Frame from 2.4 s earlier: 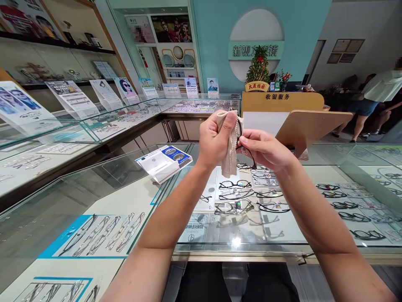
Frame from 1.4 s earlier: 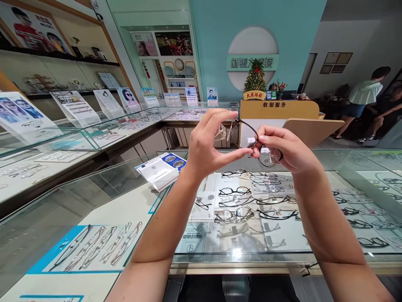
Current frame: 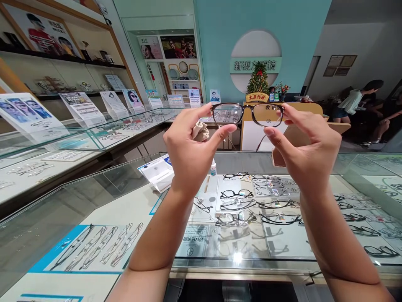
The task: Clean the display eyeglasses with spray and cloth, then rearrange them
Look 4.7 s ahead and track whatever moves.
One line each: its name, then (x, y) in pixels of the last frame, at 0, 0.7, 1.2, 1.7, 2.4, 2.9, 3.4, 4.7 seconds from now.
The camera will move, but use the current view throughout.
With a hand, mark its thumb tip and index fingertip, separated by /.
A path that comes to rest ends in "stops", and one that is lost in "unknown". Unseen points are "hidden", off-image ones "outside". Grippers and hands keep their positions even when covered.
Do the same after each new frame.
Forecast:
left hand: (233, 129)/(219, 106) (238, 132)/(220, 107) (240, 133)/(220, 106) (234, 132)/(217, 107) (240, 130)/(215, 112) (241, 132)/(215, 108) (239, 131)/(221, 107) (235, 129)/(206, 101)
right hand: (267, 133)/(279, 106) (263, 134)/(269, 118) (260, 137)/(265, 122) (263, 132)/(273, 112) (263, 132)/(270, 114) (261, 135)/(266, 118) (265, 130)/(281, 108) (271, 128)/(275, 100)

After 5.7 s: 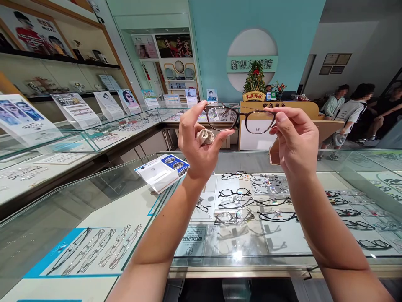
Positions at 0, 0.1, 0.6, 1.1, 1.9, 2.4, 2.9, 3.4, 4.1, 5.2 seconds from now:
dark brown-framed eyeglasses with tag: (241, 118) (242, 118) (242, 119) (243, 119) (244, 117) (246, 117) (246, 117) (250, 112) (255, 119) (226, 149)
beige cleaning cloth: (205, 137) (206, 137) (207, 136) (206, 135) (209, 141) (220, 153) (221, 154) (224, 168) (225, 172) (177, 148)
left hand: (233, 134)/(203, 106) (232, 134)/(204, 106) (236, 137)/(207, 104) (237, 140)/(209, 104) (235, 128)/(208, 106) (231, 128)/(212, 107) (230, 125)/(213, 107) (235, 117)/(239, 129) (239, 122)/(246, 136) (202, 127)/(193, 133)
right hand: (277, 114)/(271, 112) (277, 115)/(273, 113) (279, 115)/(279, 112) (281, 113)/(281, 113) (281, 112)/(280, 117) (286, 111)/(283, 119) (286, 111)/(280, 118) (256, 134)/(256, 127) (252, 141)/(252, 135) (233, 158)/(235, 161)

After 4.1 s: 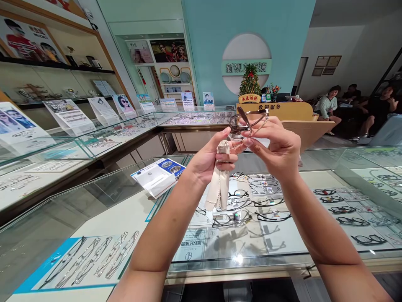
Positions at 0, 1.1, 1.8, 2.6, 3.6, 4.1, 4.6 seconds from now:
dark brown-framed eyeglasses with tag: (246, 122) (221, 152) (230, 186) (233, 183) stops
round black-framed eyeglasses: (236, 175) (236, 175) (236, 175) (233, 177) (230, 143) (229, 136) (229, 136)
beige cleaning cloth: (220, 174) (172, 152) (170, 136) (185, 157) (195, 163) (214, 166) (212, 164)
left hand: (232, 126)/(240, 139) (196, 132)/(188, 137) (193, 134)/(182, 142) (197, 166)/(192, 170) (220, 142)/(215, 149) (237, 139)/(225, 146) (235, 140)/(223, 145)
right hand: (244, 144)/(244, 138) (229, 160)/(230, 163) (235, 185)/(237, 188) (236, 176)/(234, 177) (242, 146)/(232, 148) (244, 142)/(233, 143) (240, 142)/(233, 144)

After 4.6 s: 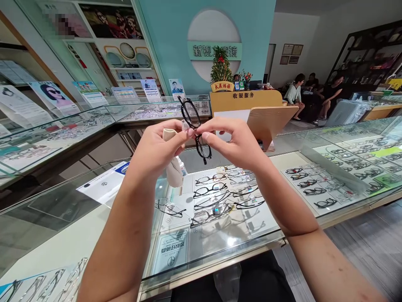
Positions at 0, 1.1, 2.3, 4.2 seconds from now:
round black-framed eyeglasses: (195, 129) (204, 129) (223, 106) (220, 110)
beige cleaning cloth: (173, 164) (169, 168) (193, 146) hidden
left hand: (198, 134)/(186, 140) (193, 133)/(191, 136) (209, 138)/(209, 138) unknown
right hand: (202, 136)/(195, 138) (203, 130)/(208, 135) (224, 106)/(229, 112) (221, 107)/(227, 114)

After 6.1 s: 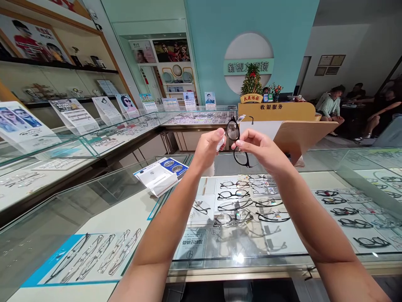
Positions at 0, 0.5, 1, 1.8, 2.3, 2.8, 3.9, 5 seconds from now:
round black-framed eyeglasses: (237, 143) (245, 132) (247, 131) (247, 132) (248, 132) (249, 131) (236, 138) (249, 129)
beige cleaning cloth: (209, 169) (211, 171) (211, 170) hidden hidden (185, 168) (231, 166) (240, 153)
small white spray bottle: (221, 143) (222, 143) (224, 139) (214, 162) (214, 166) (215, 166) hidden hidden
left hand: (225, 128)/(223, 148) (234, 137)/(226, 152) (232, 140)/(227, 145) (215, 167)/(214, 164) (214, 173)/(213, 168) (194, 152)/(197, 139) (228, 142)/(234, 124) (234, 132)/(239, 135)
right hand: (235, 141)/(242, 146) (246, 129)/(250, 135) (248, 128)/(251, 134) (247, 128)/(250, 134) (248, 128)/(251, 135) (249, 127)/(254, 133) (239, 137)/(242, 142) (252, 126)/(256, 133)

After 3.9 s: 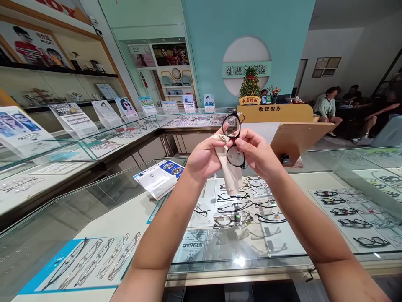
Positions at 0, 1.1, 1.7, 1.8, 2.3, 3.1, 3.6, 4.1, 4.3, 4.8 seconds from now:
round black-framed eyeglasses: (234, 140) (246, 131) (248, 129) (247, 129) (249, 126) (245, 130) (244, 131) (242, 130) (245, 130) (233, 149)
beige cleaning cloth: (230, 168) (238, 155) (232, 152) (233, 152) (242, 154) (244, 159) (238, 158) (237, 161) (229, 153) (222, 149)
left hand: (226, 144)/(232, 127) (233, 135)/(238, 137) (225, 130)/(232, 135) (228, 131)/(234, 136) (233, 141)/(244, 146) (253, 148)/(249, 145) (244, 142)/(246, 144) (234, 133)/(243, 139) (222, 128)/(234, 133) (225, 131)/(226, 140)
right hand: (237, 140)/(240, 144) (249, 129)/(253, 135) (249, 129)/(254, 133) (248, 129)/(253, 133) (250, 126)/(254, 131) (247, 129)/(251, 133) (247, 130)/(248, 135) (242, 131)/(245, 137) (247, 130)/(249, 136) (232, 148)/(237, 154)

